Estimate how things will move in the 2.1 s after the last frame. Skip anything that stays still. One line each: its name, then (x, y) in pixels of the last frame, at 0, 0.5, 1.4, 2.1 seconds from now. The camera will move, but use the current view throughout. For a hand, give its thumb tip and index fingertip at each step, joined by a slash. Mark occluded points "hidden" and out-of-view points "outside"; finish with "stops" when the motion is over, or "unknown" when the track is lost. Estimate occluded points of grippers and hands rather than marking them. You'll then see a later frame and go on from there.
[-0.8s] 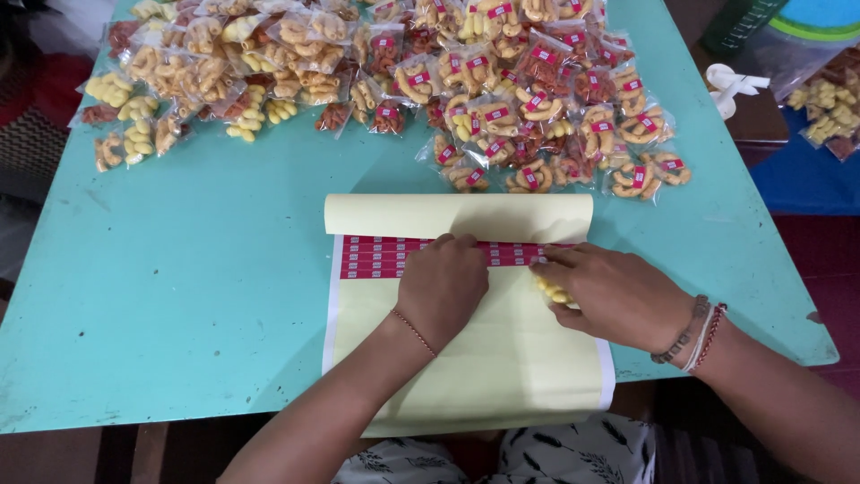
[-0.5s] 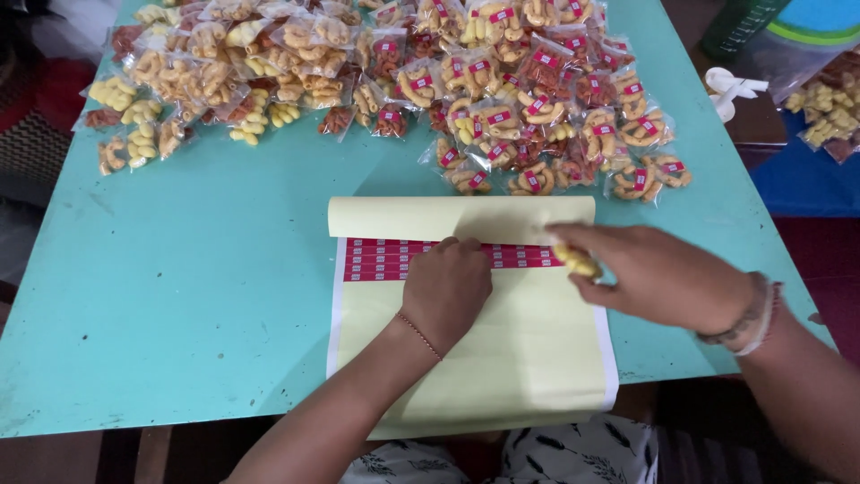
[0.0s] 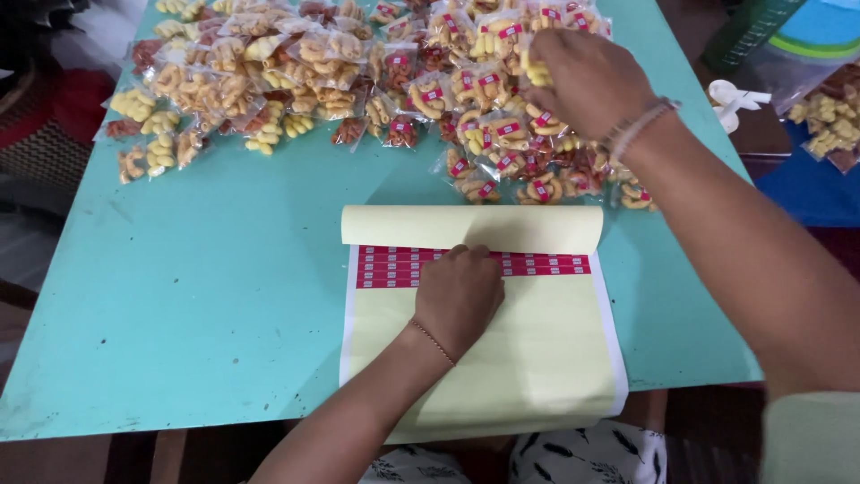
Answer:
clear packet of yellow snacks: (536, 67) (518, 92) stops
left hand: (476, 278)/(477, 292) (479, 282)/(479, 281) (365, 214)/(363, 194) (229, 110)/(220, 97)
right hand: (527, 98)/(539, 69) (506, 171)/(506, 151) (512, 282)/(512, 286) (514, 277)/(511, 286)

